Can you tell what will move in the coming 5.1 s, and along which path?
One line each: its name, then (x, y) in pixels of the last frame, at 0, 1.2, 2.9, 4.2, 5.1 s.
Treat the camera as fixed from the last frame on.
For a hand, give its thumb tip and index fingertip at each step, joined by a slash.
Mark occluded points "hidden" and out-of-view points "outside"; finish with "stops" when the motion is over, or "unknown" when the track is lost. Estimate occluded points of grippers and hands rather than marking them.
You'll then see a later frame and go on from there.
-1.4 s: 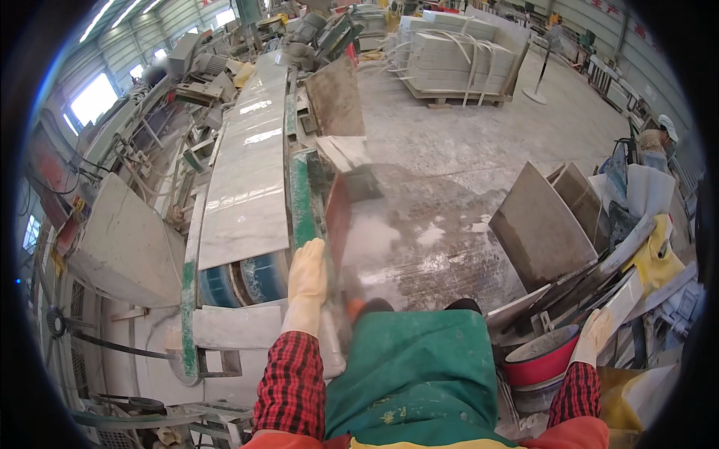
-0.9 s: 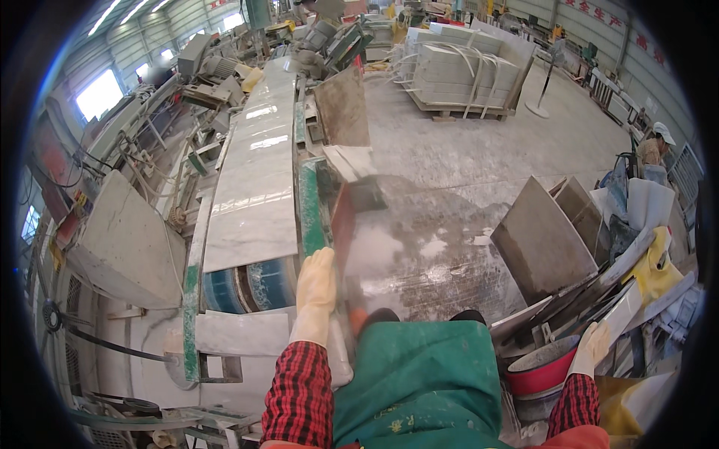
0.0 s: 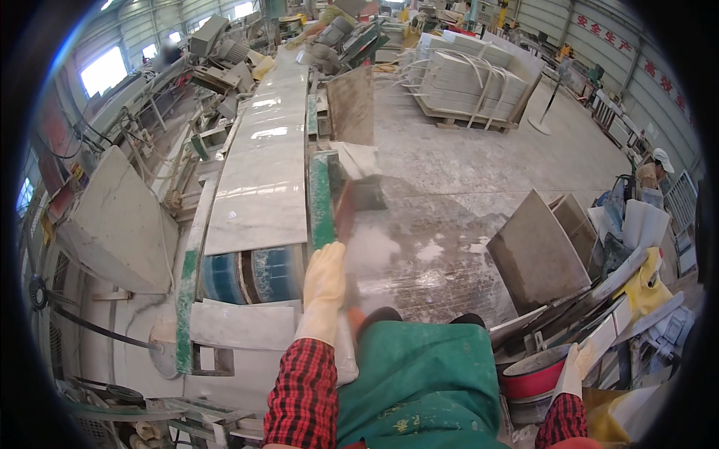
white marble tile strip: (602, 338) (444, 211) (257, 254) (262, 243) (262, 243)
left hand: (339, 259)/(341, 256) (370, 234)/(372, 228) (244, 252)/(252, 256) (331, 255)/(326, 238) (332, 257)/(334, 237)
right hand: (575, 343)/(589, 339) (468, 255)/(464, 221) (515, 288)/(521, 273) (594, 315)/(598, 318) (596, 326)/(604, 325)

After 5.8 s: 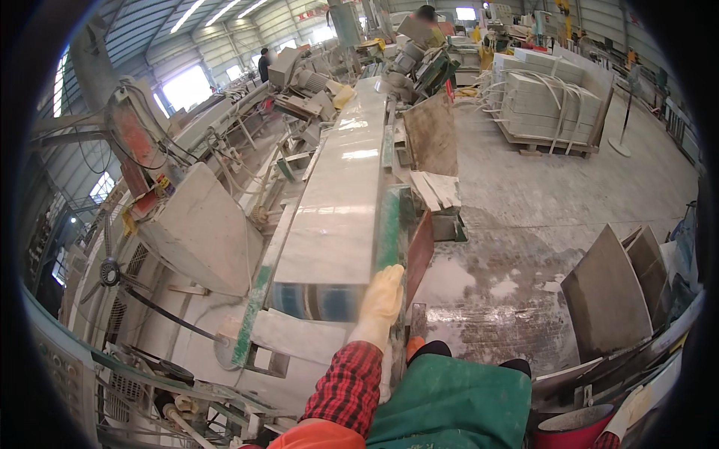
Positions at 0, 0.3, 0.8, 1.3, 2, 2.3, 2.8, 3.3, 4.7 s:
white marble tile strip: (659, 384) (660, 383) (659, 383) (654, 389) (651, 390) (650, 390) (652, 390) (655, 393) (320, 287)
left hand: (399, 286)/(402, 269) (397, 284)/(400, 274) (399, 287)/(401, 270) (398, 285)/(401, 271) (397, 284)/(399, 275) (398, 286)/(400, 273) (397, 286)/(399, 272) (402, 284)/(403, 271) (305, 291)/(308, 286)
right hand: (642, 387)/(651, 384) (639, 388)/(648, 384) (635, 390)/(644, 387) (632, 392)/(643, 390) (622, 398)/(638, 391) (619, 401)/(637, 392) (625, 394)/(642, 392) (632, 400)/(640, 396) (503, 303)/(507, 279)

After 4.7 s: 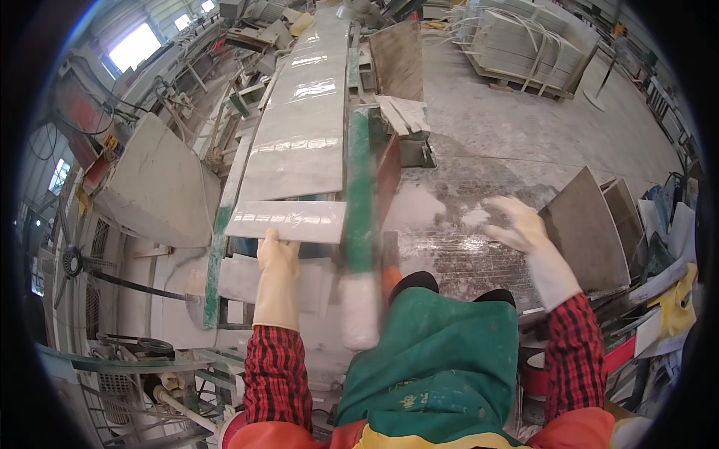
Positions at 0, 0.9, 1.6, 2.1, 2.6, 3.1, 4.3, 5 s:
white marble tile strip: (286, 221) (286, 214) (286, 211) (288, 207) (291, 206) (290, 204) (287, 194) (287, 194)
white marble tile strip: (649, 333) (649, 333) (649, 333) (649, 333) (639, 340) stops
left hand: (271, 228)/(273, 223) (270, 220)/(279, 218) (272, 217)/(278, 219) (273, 216)/(281, 223) (278, 217)/(284, 220) (277, 213)/(286, 223) (372, 214)/(375, 196) (373, 213)/(375, 196)
right hand: (491, 231)/(493, 205) (609, 333)/(621, 324) (604, 335)/(617, 324) (613, 332)/(627, 328) (613, 338)/(627, 335) (608, 337)/(623, 333) (624, 337)/(629, 339) (621, 338)/(627, 342)

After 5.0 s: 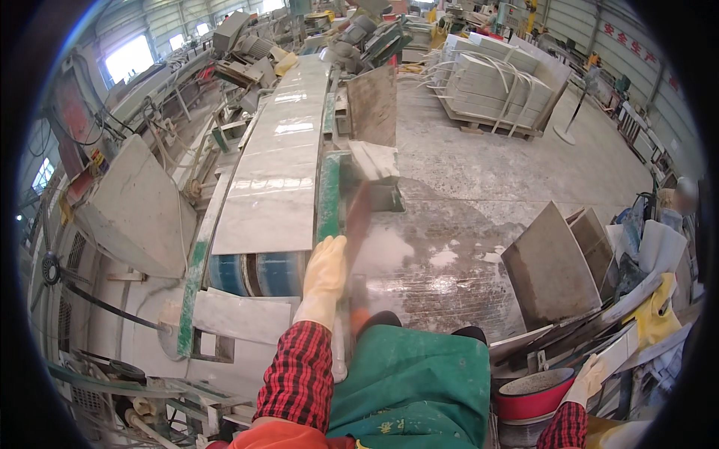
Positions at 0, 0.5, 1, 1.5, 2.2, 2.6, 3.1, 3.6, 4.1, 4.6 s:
white marble tile strip: (616, 355) (613, 356) (611, 357) (603, 361) (568, 248) (330, 251) (259, 261) (261, 259) (259, 257) (259, 253)
left hand: (340, 256)/(342, 239) (340, 254)/(342, 240) (339, 255)/(341, 241) (340, 253)/(341, 240) (352, 246)/(347, 230) (319, 257)/(322, 246) (246, 272)/(242, 266) (249, 267)/(247, 262) (248, 263)/(252, 261) (247, 259)/(247, 260)
right hand: (595, 356)/(602, 358) (593, 358)/(601, 360) (585, 359)/(597, 361) (576, 365)/(588, 369) (564, 290)/(572, 265) (380, 298)/(357, 255) (453, 271)/(454, 240) (574, 340)/(585, 327) (573, 347)/(584, 334) (587, 365)/(598, 356)

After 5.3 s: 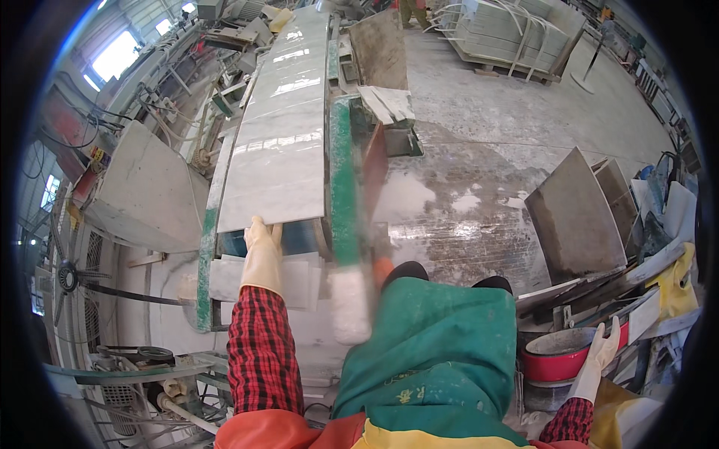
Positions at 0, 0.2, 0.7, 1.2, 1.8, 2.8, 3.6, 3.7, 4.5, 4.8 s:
white marble tile strip: (643, 318) (643, 318) (641, 321) (641, 319) (638, 327) hidden (648, 316) (646, 313) (602, 179) (373, 145)
left hand: (256, 215)/(262, 215) (261, 215)/(268, 222) (260, 218)/(272, 217) (362, 203)/(354, 177) (361, 211)/(356, 191) (369, 214)/(364, 194) (371, 211)/(367, 199) (372, 211)/(367, 199) (434, 168)/(434, 162) (368, 160)/(383, 155)
right hand: (604, 327)/(617, 317) (603, 328)/(616, 318) (623, 319)/(634, 318) (614, 322)/(627, 320) (609, 324)/(625, 323) (606, 326)/(619, 321) (608, 327)/(615, 340) (608, 329)/(616, 340) (602, 221)/(602, 199) (437, 200)/(415, 160)

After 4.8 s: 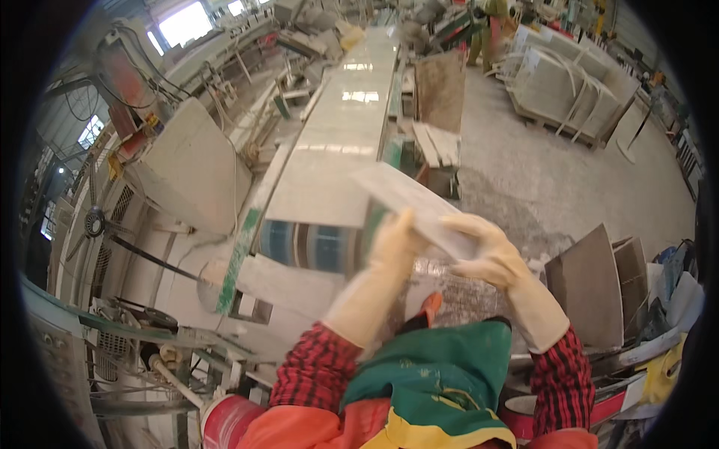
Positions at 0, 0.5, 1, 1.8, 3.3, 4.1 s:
white marble tile strip: (416, 210) (305, 233) (306, 239) (306, 238) (310, 231) (311, 231)
left hand: (408, 211)/(422, 208) (294, 241)/(299, 234) (297, 246)/(298, 242) (299, 244)/(304, 239) (308, 243)/(317, 209) (317, 228)/(318, 210)
right hand: (456, 262)/(447, 224) (512, 266)/(518, 240) (601, 374)/(612, 370) (596, 394)/(605, 397) (597, 391)/(607, 394) (600, 402)/(606, 401)

